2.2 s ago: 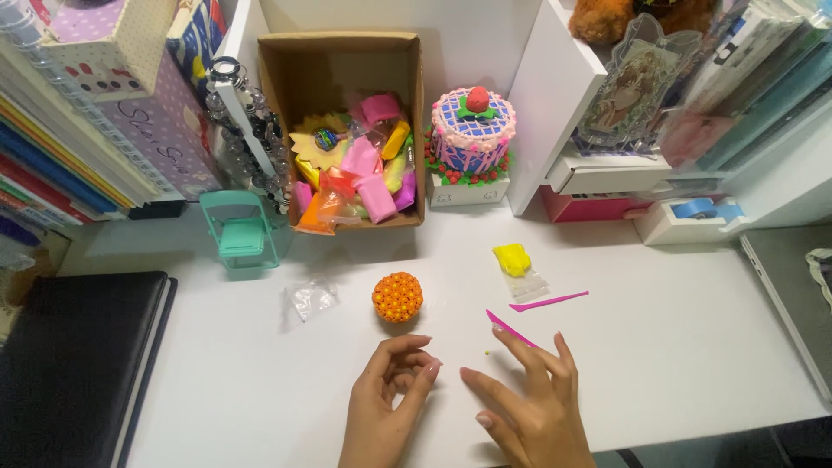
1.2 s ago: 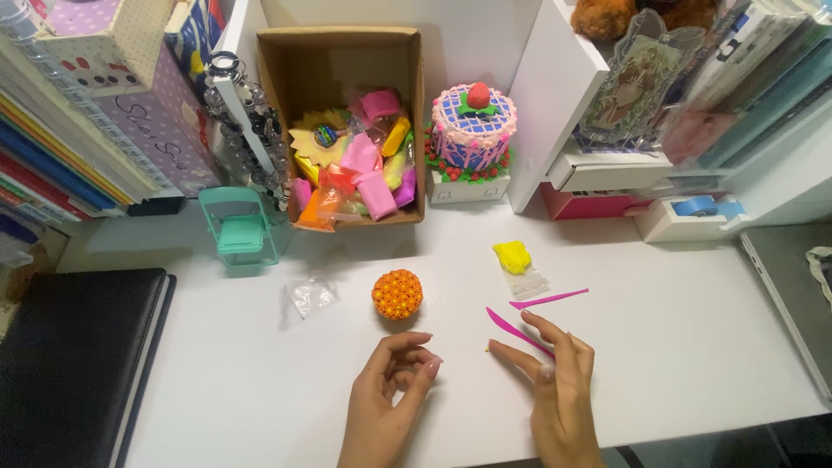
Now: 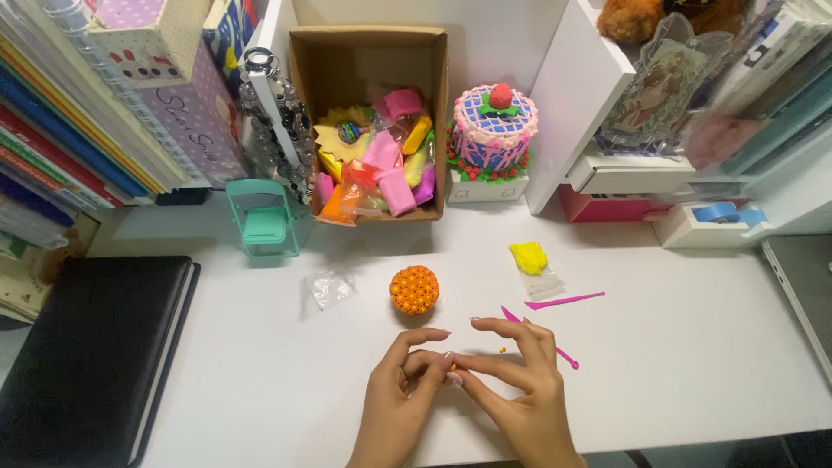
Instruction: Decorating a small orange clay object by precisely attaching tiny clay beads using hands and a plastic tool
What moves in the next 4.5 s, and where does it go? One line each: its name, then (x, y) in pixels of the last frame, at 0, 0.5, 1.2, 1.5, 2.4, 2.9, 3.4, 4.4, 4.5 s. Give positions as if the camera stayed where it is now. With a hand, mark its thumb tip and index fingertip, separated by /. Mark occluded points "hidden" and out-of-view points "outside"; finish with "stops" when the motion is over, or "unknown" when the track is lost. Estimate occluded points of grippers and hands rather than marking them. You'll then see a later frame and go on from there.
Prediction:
right hand: (456, 370)/(453, 356) (484, 359)/(480, 353) (482, 379)/(476, 354) (478, 392)/(475, 361) (503, 423)/(481, 370) (584, 369)/(503, 344) (583, 349)/(546, 299) (585, 356)/(522, 317) (586, 357)/(537, 304)

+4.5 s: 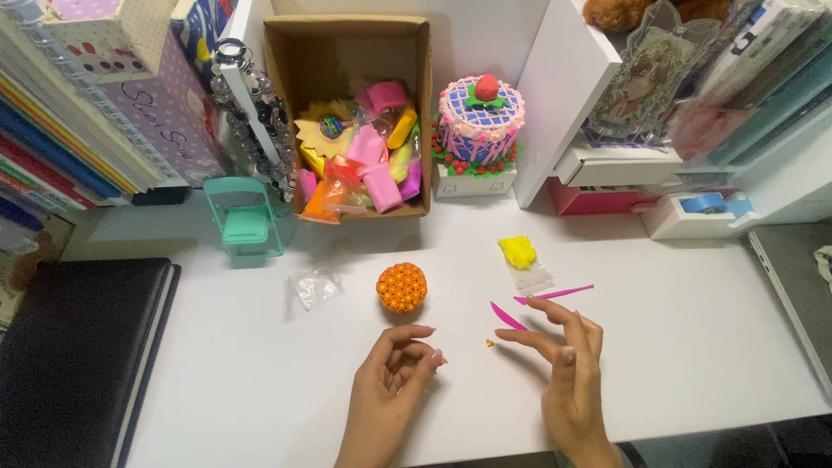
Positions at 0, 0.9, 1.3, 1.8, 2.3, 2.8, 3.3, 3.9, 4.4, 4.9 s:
right hand: (573, 353)/(526, 299) (438, 372)/(435, 361) (454, 366)/(452, 364) (473, 354)/(468, 349) (462, 400)/(458, 357) (473, 401)/(465, 360) (477, 414)/(469, 369) (474, 428)/(461, 372) (542, 392)/(495, 362) (566, 382)/(536, 320)

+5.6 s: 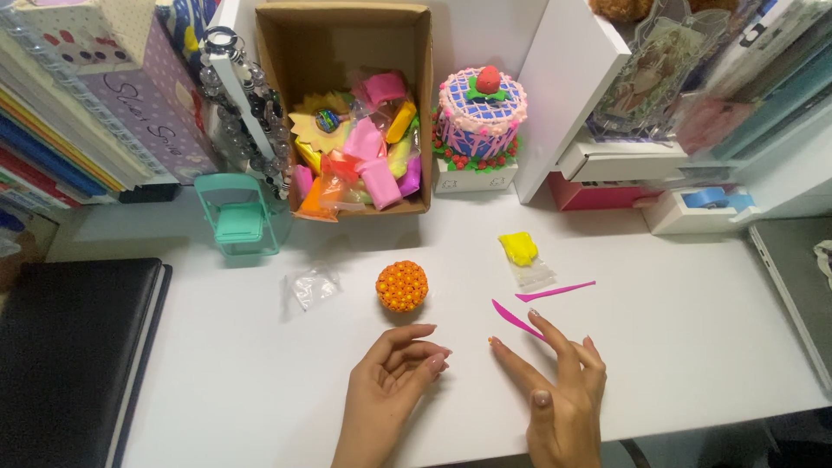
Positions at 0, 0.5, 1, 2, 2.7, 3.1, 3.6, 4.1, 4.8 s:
small orange clay lump: hidden hidden hidden (446, 374) (453, 382) (447, 375) (440, 366) (434, 358) hidden
left hand: (439, 360)/(433, 332) (439, 360)/(433, 332) (440, 362)/(434, 333) (437, 363)/(434, 333) (451, 376)/(438, 337) (442, 364)/(429, 331) (440, 364)/(428, 333) (435, 364)/(427, 330) (433, 359)/(427, 334)
right hand: (542, 394)/(494, 345) (549, 394)/(502, 349) (539, 393)/(494, 346) (449, 378)/(447, 355) (456, 380)/(457, 379) (476, 359)/(468, 348) (464, 385)/(456, 356) (467, 400)/(459, 355) (483, 411)/(466, 361)

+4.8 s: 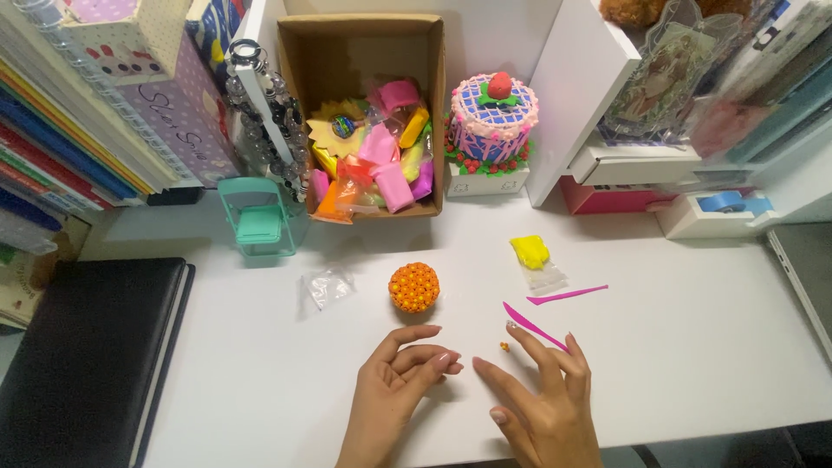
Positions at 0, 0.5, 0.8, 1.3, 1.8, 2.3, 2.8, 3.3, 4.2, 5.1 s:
left hand: (445, 359)/(439, 334) (446, 359)/(439, 334) (446, 361)/(440, 336) (447, 360)/(440, 336) (447, 360)/(440, 337) (448, 356)/(445, 342) (456, 365)/(454, 339) (459, 370)/(451, 342) (454, 363)/(448, 341) (456, 373)/(466, 349)
right hand: (494, 410)/(477, 362) (558, 394)/(509, 351) (559, 396)/(508, 349) (534, 399)/(505, 350) (505, 358)/(502, 356) (503, 373)/(506, 349) (461, 377)/(458, 366) (484, 372)/(482, 366) (533, 354)/(527, 349) (553, 396)/(531, 359)

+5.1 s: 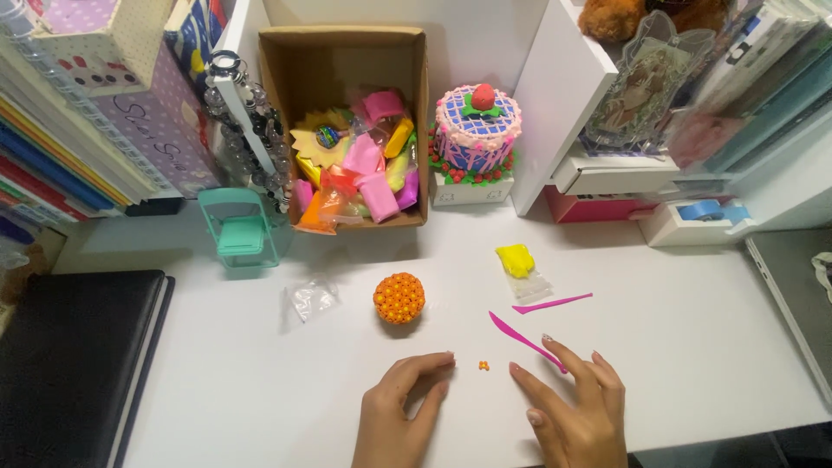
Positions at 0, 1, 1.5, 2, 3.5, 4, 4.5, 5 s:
tiny orange clay bead flower: (484, 365) (484, 365) (483, 367) (487, 365) (505, 410) (507, 409) (502, 411) (485, 403)
left hand: (440, 386)/(451, 362) (425, 387)/(426, 352) (425, 388)/(427, 352) (427, 387)/(429, 352) (499, 404)/(502, 373) (499, 410)/(498, 377) (499, 406)/(500, 381) (482, 393)/(493, 387)
right hand: (537, 410)/(515, 371) (590, 412)/(532, 350) (523, 441)/(485, 372) (527, 442)/(492, 368) (505, 414)/(504, 396) (502, 416)/(503, 393) (500, 419)/(503, 402) (543, 385)/(529, 359)

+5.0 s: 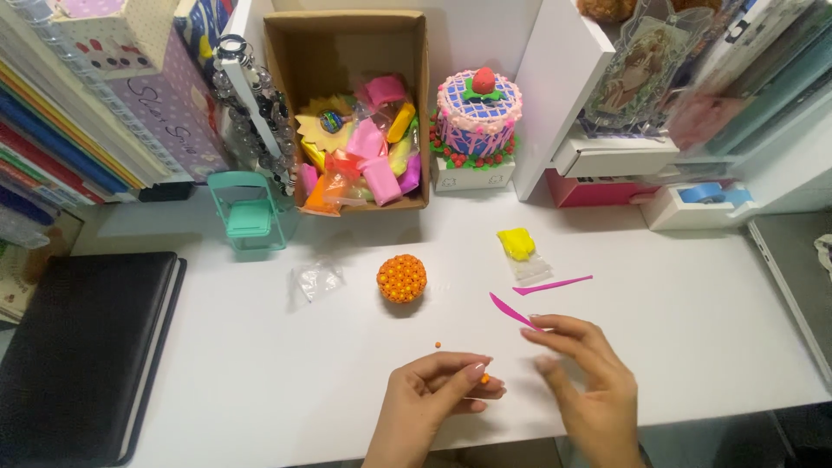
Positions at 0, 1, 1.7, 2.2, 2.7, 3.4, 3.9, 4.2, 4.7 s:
pink plastic clay knife: (523, 320) (511, 315) (537, 345) (538, 343) (527, 349) stops
tiny orange clay bead flower: (485, 380) (450, 352) (455, 359) (457, 360) (460, 363) (462, 365) (462, 365) (465, 370) (466, 372)
left hand: (480, 366)/(492, 362) (457, 361)/(454, 344) (463, 369)/(459, 352) (464, 368)/(461, 355) (468, 372)/(465, 358) (467, 375)/(466, 359) (468, 374)/(467, 361) (469, 379)/(471, 358) (470, 379)/(468, 375)
right hand: (539, 358)/(527, 334) (518, 323)/(513, 320) (524, 343)/(513, 316) (521, 333)/(526, 354) (513, 328)/(508, 355) (497, 333)/(505, 365) (505, 331)/(510, 361) stops

